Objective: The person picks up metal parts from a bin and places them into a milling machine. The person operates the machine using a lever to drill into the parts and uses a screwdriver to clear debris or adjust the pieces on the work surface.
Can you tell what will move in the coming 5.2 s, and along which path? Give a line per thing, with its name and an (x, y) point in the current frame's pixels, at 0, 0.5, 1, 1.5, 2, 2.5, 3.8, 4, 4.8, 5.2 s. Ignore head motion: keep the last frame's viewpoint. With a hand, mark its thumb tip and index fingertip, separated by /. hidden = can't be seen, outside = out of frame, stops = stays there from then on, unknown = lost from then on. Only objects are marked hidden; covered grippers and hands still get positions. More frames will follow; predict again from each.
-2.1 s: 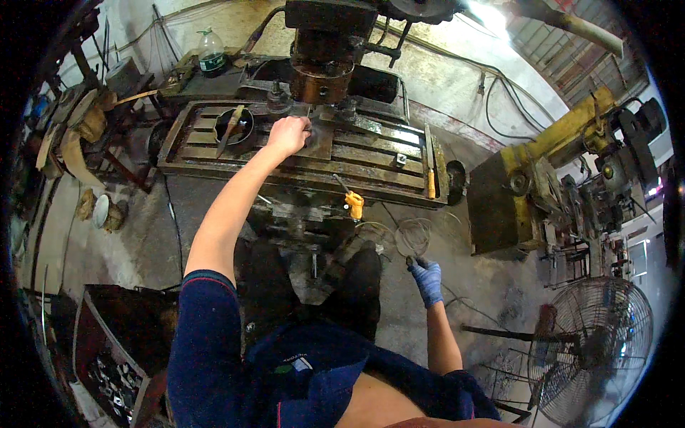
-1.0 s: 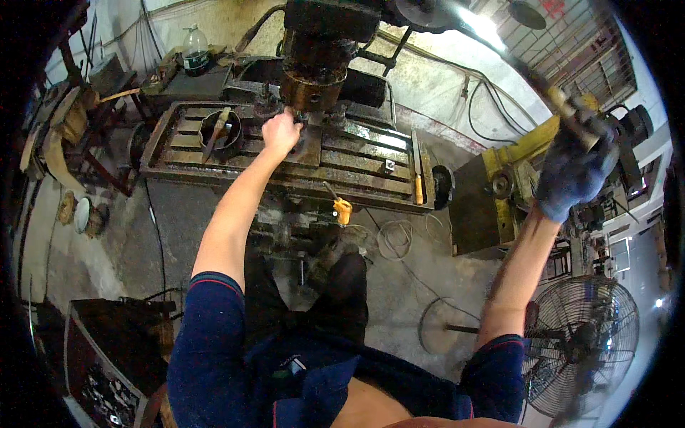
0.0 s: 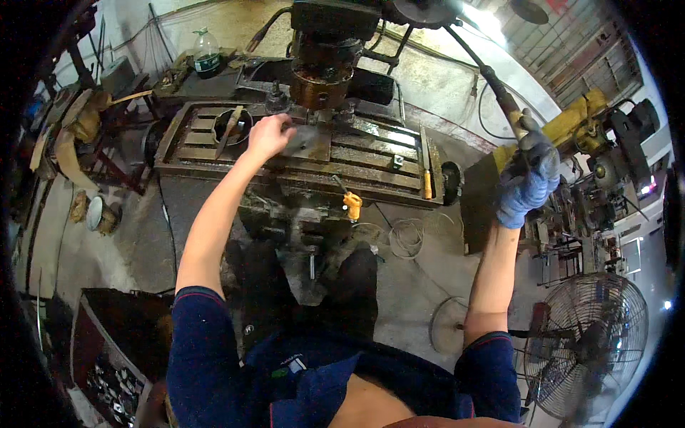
long metal feed lever with pale handle: (500, 92) (495, 90) (493, 102) (487, 109) (474, 96) (493, 99) (543, 60) stops
yellow air gun with metal nozzle: (350, 200) (350, 200) (350, 200) (350, 200) (350, 200) (350, 200) (349, 201) (350, 198) (331, 153) (339, 138)
small square metal part: hidden hidden hidden hidden hidden hidden (64, 329) (164, 279) (211, 265) (236, 252)
left hand: (293, 131)/(286, 125) (202, 158)/(204, 153) (206, 193)/(206, 186) (211, 198)/(210, 188) (129, 236)/(118, 228) (80, 388)/(74, 380) (66, 330)/(62, 324) (149, 280)/(144, 270) (209, 261)/(207, 260) (233, 247)/(232, 245)
right hand: (553, 155)/(531, 150) (546, 157)/(530, 142) (536, 164)/(516, 153) (516, 174)/(501, 158) (503, 160)/(498, 149) (515, 139)/(513, 140) (354, 214)/(354, 210) (341, 209)/(344, 206) (335, 167)/(356, 168) (337, 155)/(360, 161)

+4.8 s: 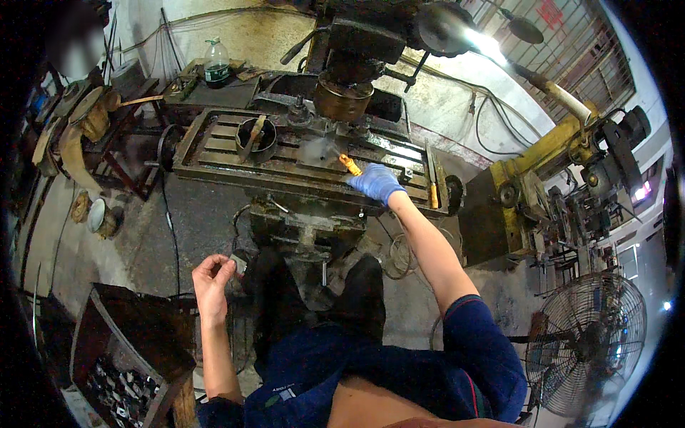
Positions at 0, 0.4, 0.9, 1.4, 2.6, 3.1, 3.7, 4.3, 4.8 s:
long metal feed lever with pale handle: (530, 77) (530, 77) (530, 77) (530, 77) (541, 64) (504, 109) (502, 111) stops
yellow air gun with metal nozzle: (349, 164) (357, 150) (357, 240) (370, 199) (364, 209) stops
wooden-handled brush: (254, 135) (254, 135) (254, 135) (254, 135) (254, 135) (254, 135) (254, 132) (248, 131) (309, 133)
small square metal part: (238, 264) (263, 251) (297, 200) (317, 147) (332, 129) stops
left hand: (232, 262)/(230, 261) (257, 248)/(257, 247) (292, 195)/(291, 198) (318, 151)/(311, 144) (328, 134)/(319, 126) (325, 135)/(314, 130) (262, 143)/(254, 128) (244, 146)/(242, 139) (304, 130)/(302, 128)
right hand: (350, 177)/(367, 178) (353, 165)/(372, 172) (366, 255)/(378, 250) (361, 209)/(363, 203) (611, 112)/(602, 83) (552, 169)/(534, 156) (549, 173)/(532, 161) (541, 163)/(526, 150) (542, 171)/(524, 159)

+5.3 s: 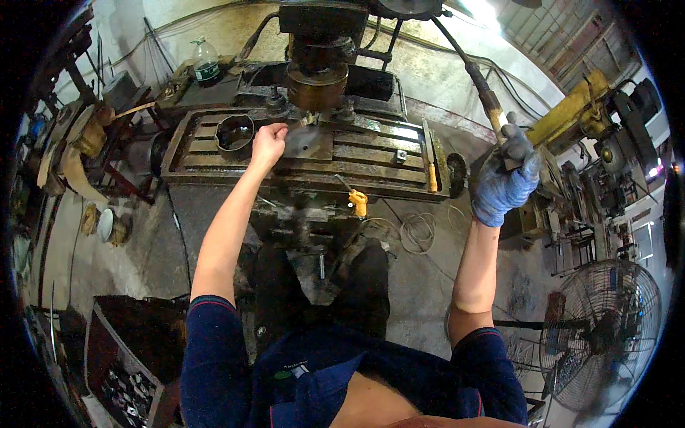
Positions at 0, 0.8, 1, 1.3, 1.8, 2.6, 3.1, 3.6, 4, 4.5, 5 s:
long metal feed lever with pale handle: (482, 88) (478, 88) (481, 87) (484, 80) (506, 57) (531, 15) stops
yellow air gun with metal nozzle: (356, 198) (356, 198) (356, 198) (356, 198) (356, 198) (356, 198) (356, 198) (388, 190) (335, 162) (312, 268) (321, 238)
wooden-handled brush: (293, 125) (235, 130) stops
small square metal part: hidden hidden hidden hidden hidden hidden (82, 368) (181, 268) (236, 271) (254, 243) (249, 237)
left hand: (284, 129)/(284, 126) (233, 147)/(228, 137) (223, 147)/(216, 135) (142, 133)/(134, 117) (84, 356)/(76, 348) (111, 365)/(108, 360) (81, 368)/(80, 369) (168, 273)/(161, 256) (233, 268)/(229, 262) (250, 231)/(249, 228) (249, 221)/(248, 223)
right hand: (534, 157)/(511, 150) (525, 160)/(503, 153) (532, 158)/(508, 146) (528, 143)/(521, 125) (559, 119)/(550, 91) (463, 180)/(453, 165) (357, 211)/(356, 206) (368, 206)/(382, 192) (341, 182)/(356, 183) (328, 282)/(340, 271) (336, 263)/(342, 253)

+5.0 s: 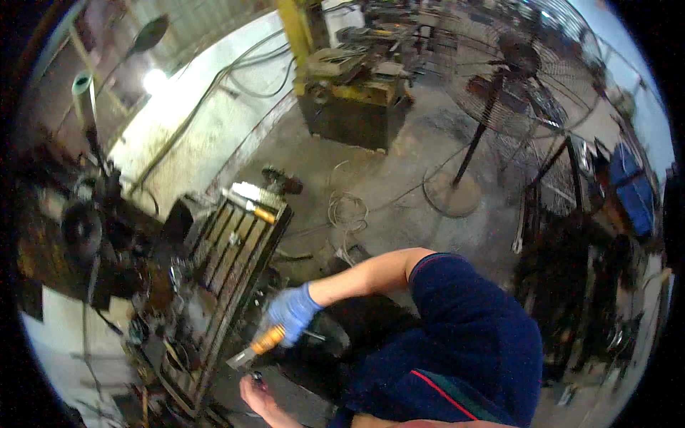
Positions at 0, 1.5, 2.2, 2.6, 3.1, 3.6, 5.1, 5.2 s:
long metal feed lever with pale handle: (92, 139) (92, 139) (96, 135) (138, 181) (141, 175) (154, 173) (169, 148) (171, 147)
yellow air gun with metal nozzle: (264, 342) (263, 282) stops
wooden-handled brush: (173, 356) (173, 356) (173, 356) (173, 356) (173, 356) (173, 356) (182, 308) (182, 305)
small square metal part: (258, 379) (190, 282) (187, 282) (188, 283) (188, 283) (190, 284) (186, 290) (186, 290)
left hand: (245, 373)/(247, 374) (196, 286)/(192, 284) (194, 282)/(186, 287) (194, 286)/(187, 292) (193, 287)/(187, 292) (194, 287)/(187, 292) (182, 323)/(182, 320) (181, 319)/(181, 316)
right hand: (288, 342)/(288, 329) (349, 250)/(351, 245) (125, 48)/(119, 43) (191, 125)/(191, 132) (173, 127)/(178, 140) (189, 141)/(189, 150) (197, 147)/(196, 150) (196, 147)/(196, 150)

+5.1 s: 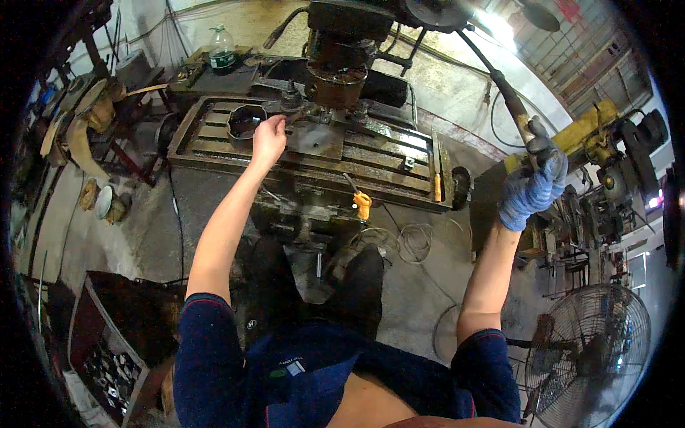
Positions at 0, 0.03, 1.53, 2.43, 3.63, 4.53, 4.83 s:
long metal feed lever with pale handle: (507, 93) (508, 94) (491, 105) (510, 93) (550, 36) stops
yellow air gun with metal nozzle: (361, 200) (361, 200) (361, 200) (361, 200) (361, 200) (364, 180) (343, 138)
wooden-handled brush: (298, 116) (300, 114) (306, 133) (315, 129) (238, 110) (240, 124) (240, 124)
left hand: (282, 121)/(283, 118) (286, 118)/(286, 116) (285, 139)/(289, 134) (294, 131)/(295, 131) (228, 120)/(226, 115) (215, 203)/(207, 196) (217, 200)/(212, 193)
right hand: (555, 156)/(540, 144) (555, 155)/(539, 144) (521, 174)/(503, 161) (549, 149)/(549, 137) (384, 219)/(387, 213) (365, 199)/(383, 196) (345, 154)/(361, 153)

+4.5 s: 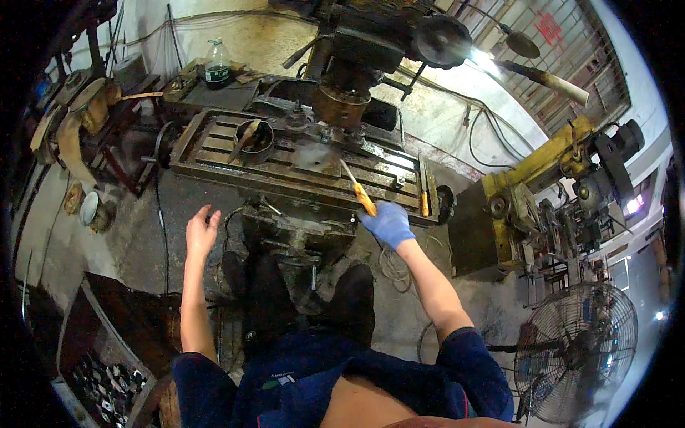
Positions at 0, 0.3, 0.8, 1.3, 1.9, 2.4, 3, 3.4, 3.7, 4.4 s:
yellow air gun with metal nozzle: (362, 196) (344, 157) (333, 261) (297, 278) (298, 273) (305, 270) (308, 267) (310, 268) (301, 269) (259, 293)
small square metal part: hidden hidden hidden hidden hidden hidden (107, 349) (75, 333) (102, 284) (204, 280)
left hand: (218, 213)/(208, 206) (223, 210)/(215, 203) (270, 215)/(279, 218) (230, 252)/(233, 246) (101, 368)/(89, 357) (112, 365)/(108, 356) (113, 364)/(106, 357) (74, 334)/(72, 330) (90, 296)/(88, 266) (200, 268)/(205, 272)
right hand: (362, 214)/(377, 211) (344, 172)/(357, 172) (342, 280)/(358, 273) (305, 298)/(318, 293) (309, 298)/(313, 289) (315, 294)/(321, 288) (315, 291)/(318, 284) (317, 292)/(320, 284) (307, 295)/(306, 282) (276, 306)/(292, 294)

